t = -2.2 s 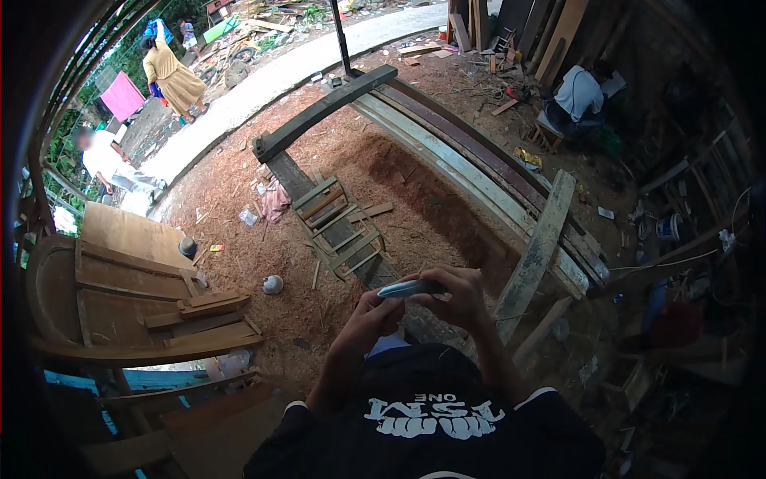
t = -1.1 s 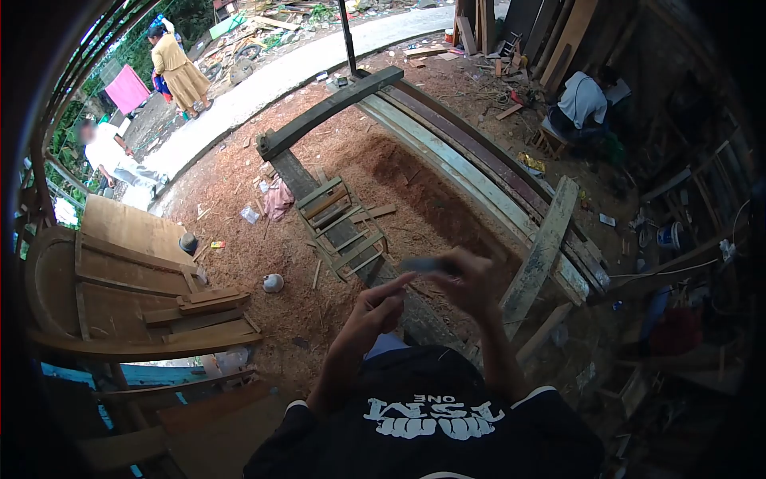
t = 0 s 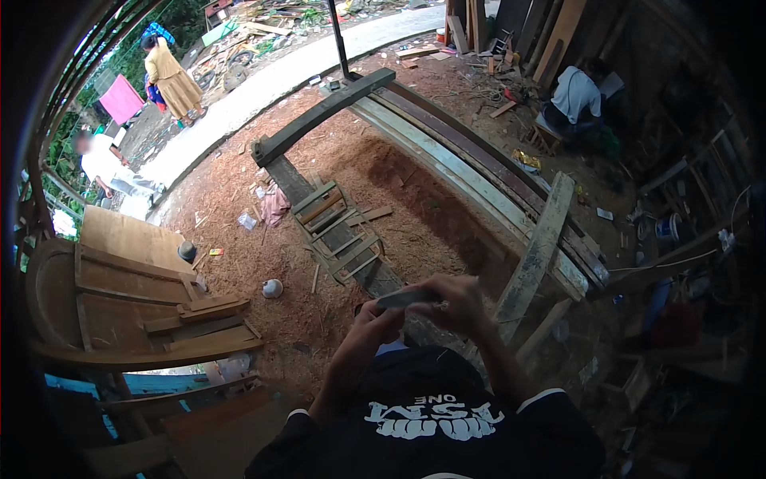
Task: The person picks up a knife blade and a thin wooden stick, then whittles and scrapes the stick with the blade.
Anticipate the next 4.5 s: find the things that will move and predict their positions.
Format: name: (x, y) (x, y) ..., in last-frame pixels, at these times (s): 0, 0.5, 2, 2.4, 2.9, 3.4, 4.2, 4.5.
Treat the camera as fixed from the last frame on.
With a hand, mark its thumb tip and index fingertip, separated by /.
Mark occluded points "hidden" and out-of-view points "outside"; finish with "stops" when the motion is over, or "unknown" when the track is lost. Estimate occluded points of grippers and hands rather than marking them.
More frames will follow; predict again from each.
flat metal knife blade: (405, 297) (449, 254) (428, 280) (460, 253) (416, 301) (460, 263) (462, 267) (472, 258)
left hand: (399, 307)/(409, 291) (402, 304)/(411, 287) (404, 299)/(409, 283) (405, 307)/(414, 289) (407, 304)/(418, 287) (407, 304)/(418, 287) (420, 297)/(430, 283) (425, 295)/(435, 281)
right hand: (413, 303)/(425, 289) (446, 266)/(457, 262) (423, 290)/(436, 281) (450, 270)/(464, 264) (430, 299)/(443, 288) (455, 274)/(468, 270) (460, 272)/(479, 269) (462, 274)/(479, 269)

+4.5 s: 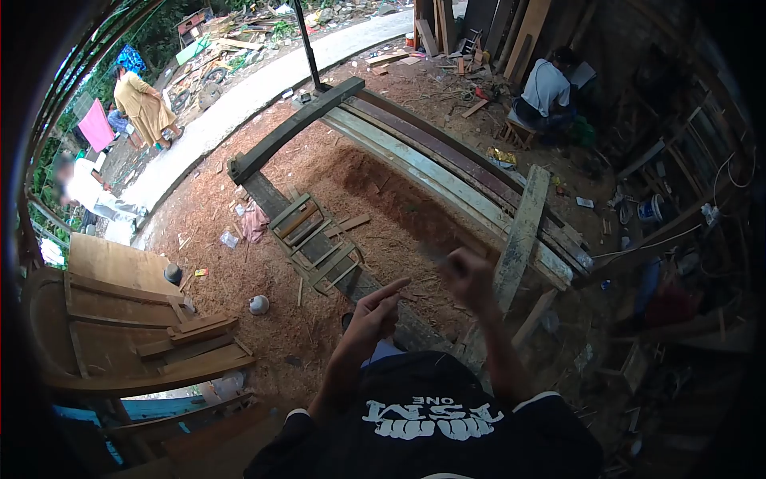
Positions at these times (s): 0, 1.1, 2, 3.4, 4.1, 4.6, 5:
flat metal knife blade: (440, 257) (448, 283) (422, 271) (401, 296) (407, 274) (396, 293) (397, 288)
thin wooden stick: hidden (424, 247) (444, 238) (434, 249) (406, 232) hidden hidden
left hand: (395, 297)/(406, 283) (425, 262)/(406, 233) (421, 274)/(427, 262) (398, 296)/(409, 280) (382, 287)/(393, 281) (389, 292)/(395, 275) (387, 300)/(394, 283)
right hand: (432, 273)/(449, 268) (444, 302)/(444, 302) (430, 280)/(439, 253) (403, 304)/(424, 281) (407, 281)/(436, 263) (401, 302)/(422, 284) (402, 295)/(421, 279)

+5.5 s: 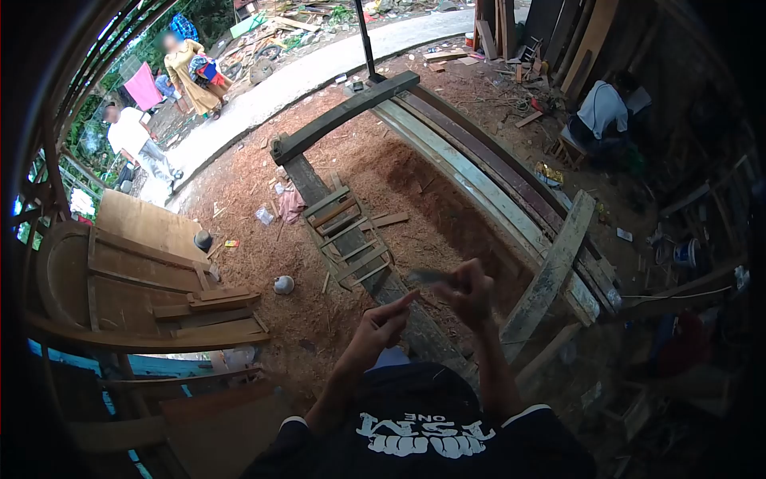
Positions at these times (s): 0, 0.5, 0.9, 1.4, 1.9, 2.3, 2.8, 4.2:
flat metal knife blade: (431, 278) (435, 289) (422, 296) (409, 302) (397, 299) (385, 311) (398, 300) (364, 296)
thin wooden stick: hidden (452, 256) (458, 255) (443, 261) (420, 264) (419, 266) (418, 263) hidden
left hand: (405, 315)/(415, 303) (418, 313)/(424, 299) (414, 304)/(424, 304) (401, 310)/(411, 301) (387, 314)/(394, 298) (383, 321)/(393, 308) (381, 323)/(395, 310) (347, 324)/(358, 309)
right hand: (433, 283)/(459, 274) (437, 300)/(444, 276) (425, 305)/(428, 290) (414, 312)/(419, 290) (400, 305)/(403, 290) (388, 320)/(390, 300) (399, 313)/(407, 291) (365, 310)/(377, 295)

